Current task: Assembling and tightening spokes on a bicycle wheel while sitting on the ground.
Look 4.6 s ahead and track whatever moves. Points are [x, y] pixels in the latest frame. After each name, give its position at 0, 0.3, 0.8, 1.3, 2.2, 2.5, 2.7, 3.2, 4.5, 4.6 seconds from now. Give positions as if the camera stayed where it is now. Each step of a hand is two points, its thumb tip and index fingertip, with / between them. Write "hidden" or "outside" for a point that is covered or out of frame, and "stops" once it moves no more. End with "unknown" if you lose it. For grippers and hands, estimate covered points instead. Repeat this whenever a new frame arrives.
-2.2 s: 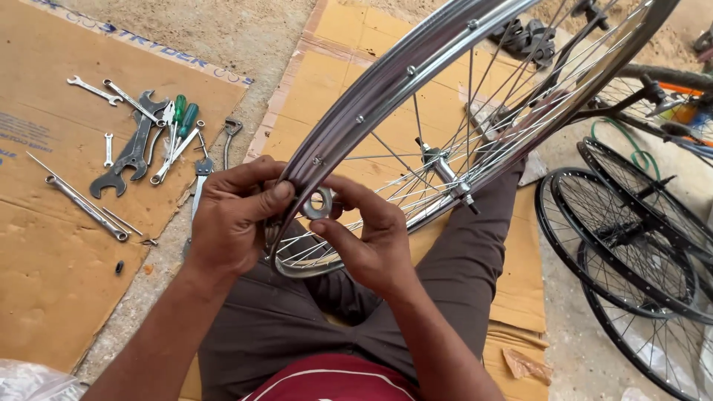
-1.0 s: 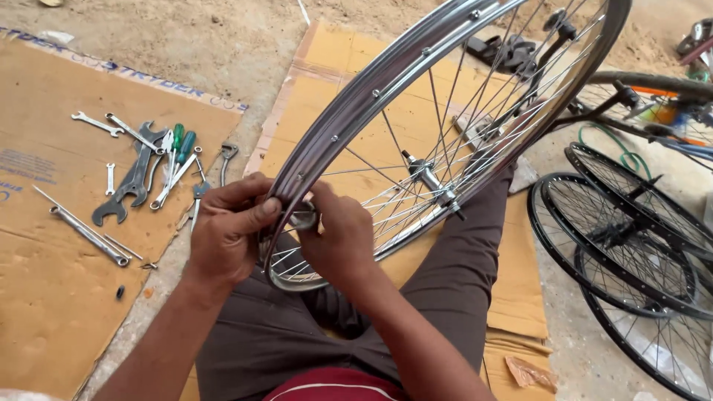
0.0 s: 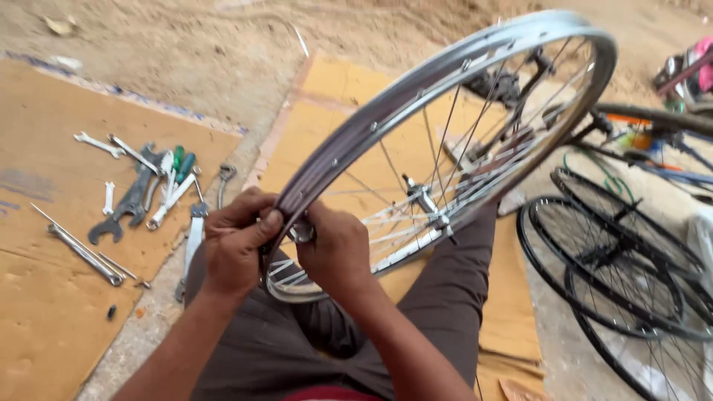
silver spoked bicycle wheel: [426, 204] [426, 204] [424, 205] [431, 201] [443, 207] [440, 205] stops
round metal spoke wrench: [302, 231] [304, 232] [309, 231] [300, 221] [315, 200] [305, 202] [302, 206] [298, 208] [302, 217] [306, 207]
left hand: [277, 218]/[281, 205] [279, 216]/[285, 204] [281, 218]/[286, 211] [273, 217]/[278, 205] [292, 224]/[300, 187] [276, 222]/[286, 178] [278, 227]/[294, 182] [281, 227]/[292, 183] [274, 235]/[291, 193] [273, 234]/[288, 194]
right hand: [295, 239]/[300, 206] [296, 234]/[303, 211] [300, 239]/[306, 218] [296, 248]/[302, 213] [321, 203]/[315, 185] [310, 213]/[307, 188] [293, 210]/[300, 178] [297, 217]/[304, 196] [293, 218]/[300, 192] [301, 225]/[308, 200]

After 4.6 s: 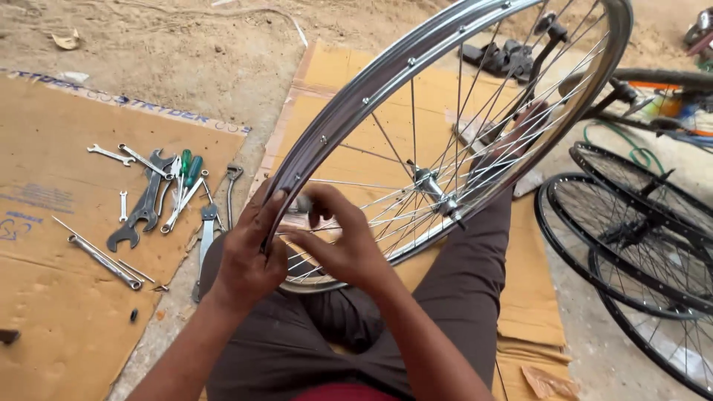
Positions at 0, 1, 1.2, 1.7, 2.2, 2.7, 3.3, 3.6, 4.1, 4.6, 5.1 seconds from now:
silver spoked bicycle wheel: [435, 192] [432, 191] [437, 191] [444, 198] [441, 198] [442, 201] [437, 202] [439, 204] [438, 200] [442, 216] [448, 217]
round metal spoke wrench: [300, 204] [295, 217] [306, 221] [300, 222] [312, 217] [355, 181] [315, 225] [312, 227] [267, 175] [221, 123] [221, 123]
left hand: [272, 233]/[279, 191] [274, 238]/[280, 199] [278, 240]/[288, 201] [281, 243]/[287, 205] [285, 241]/[297, 197] [296, 228]/[289, 184] [301, 242]/[302, 202] [297, 243]/[297, 198] [308, 250]/[307, 204] [434, 340]/[444, 328] [461, 326]/[491, 348]
right hand: [297, 222]/[301, 196] [296, 229]/[302, 210] [298, 226]/[305, 207] [301, 232]/[310, 217] [300, 224]/[307, 198] [345, 209]/[358, 189] [308, 228]/[314, 204] [310, 242]/[319, 215] [314, 231]/[311, 217] [587, 241]/[610, 222] [498, 313]/[536, 267]

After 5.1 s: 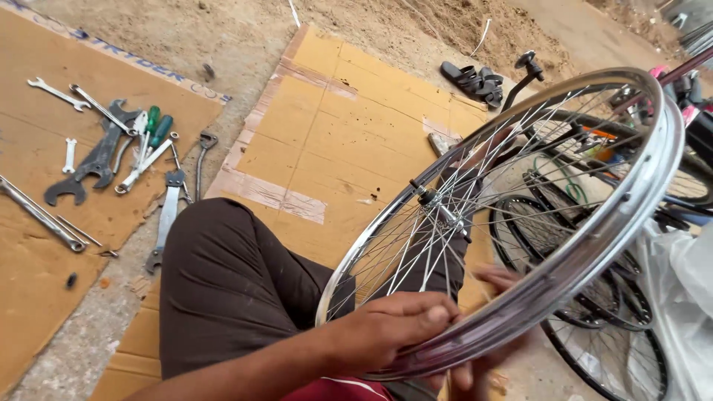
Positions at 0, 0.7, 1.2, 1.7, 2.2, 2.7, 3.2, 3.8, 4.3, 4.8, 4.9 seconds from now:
silver spoked bicycle wheel: [444, 213] [457, 211] [415, 170] [423, 186] [429, 196] [416, 186] [417, 186] [410, 187] [415, 179] stops
left hand: [450, 316]/[472, 337] [446, 329]/[461, 361] [455, 280]/[487, 282] [466, 281]/[489, 289] [450, 297]/[481, 304] [456, 309]/[490, 314] [454, 315]/[486, 321] [475, 317]/[491, 341] [538, 351]/[540, 357] [561, 346]/[550, 355] [565, 347]/[555, 355]
right hand: [478, 307]/[512, 269] [453, 287]/[440, 255] [516, 325]/[539, 306] [476, 326]/[492, 300] [462, 353]/[455, 313] [476, 371]/[463, 325] [487, 374]/[470, 337] [512, 157]/[609, 88] [688, 156]/outside [542, 160]/[598, 111] [532, 175]/[572, 141]

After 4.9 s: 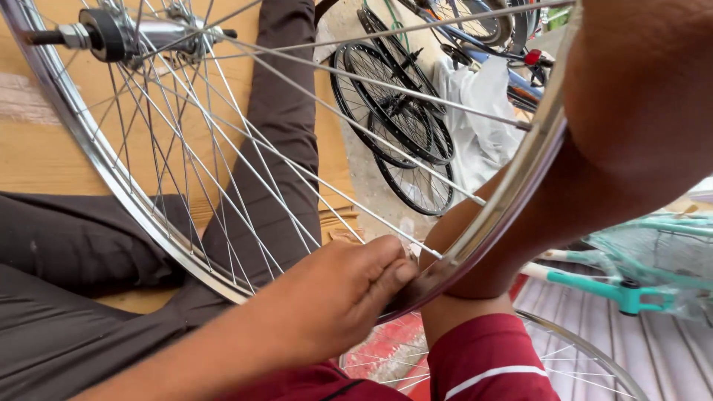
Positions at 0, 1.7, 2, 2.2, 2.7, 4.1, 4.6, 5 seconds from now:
silver spoked bicycle wheel: [156, 36] [183, 38] [152, 39] [141, 43] [82, 40] outside outside outside
left hand: [410, 273]/[398, 278] [428, 281]/[412, 280] [408, 273]/[413, 272] [394, 276]/[416, 256] [417, 222]/[456, 198] [229, 87]/[222, 41] unknown

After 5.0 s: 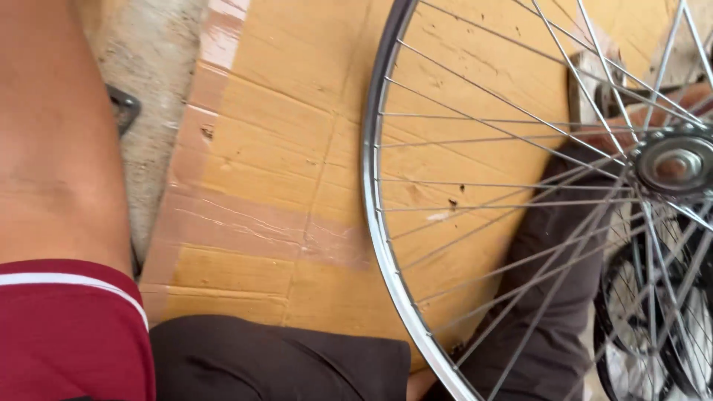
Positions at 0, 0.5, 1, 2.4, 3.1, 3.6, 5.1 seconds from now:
silver spoked bicycle wheel: [675, 164] [514, 141] [600, 261] [584, 267] [577, 279] [576, 274] [539, 277]
round metal spoke wrench: hidden [236, 31] [675, 127] [515, 269] [476, 259] [458, 255] hidden
right hand: [626, 251]/[617, 240] [631, 218]/[627, 207] [586, 187]/[600, 153] [487, 281]/[532, 249] [434, 256]/[503, 245] [471, 253]/[465, 216] [442, 253]/[430, 231]

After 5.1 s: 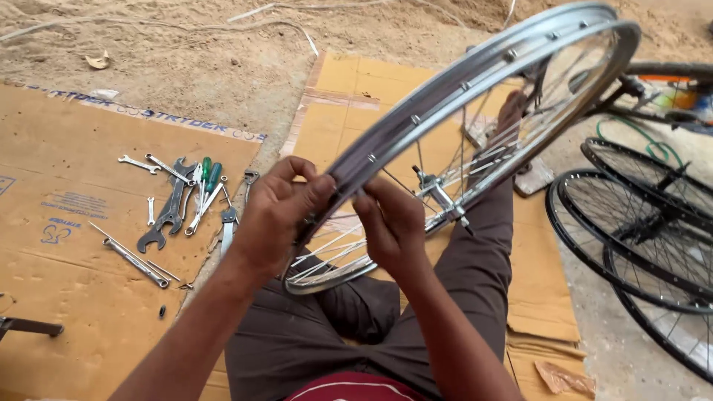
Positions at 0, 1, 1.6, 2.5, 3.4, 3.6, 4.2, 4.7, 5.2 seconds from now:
round metal spoke wrench: hidden [332, 194] [330, 192] [326, 192] [329, 187] [340, 196] [325, 199] [316, 207] [319, 201]
left hand: [323, 181]/[317, 181] [299, 162]/[285, 173] [296, 164]/[288, 179] [296, 166]/[286, 181] [303, 165]/[291, 181] [308, 169]/[294, 186] [295, 175]/[286, 192] [284, 179]/[284, 192] [282, 178]/[287, 193]
right hand: [355, 195]/[346, 182] [327, 204]/[333, 192] [311, 194]/[322, 167] [329, 194]/[314, 177] [341, 184]/[324, 181] [320, 193]/[322, 175] [314, 200]/[317, 192] [314, 222]/[322, 201] [308, 213]/[319, 187]

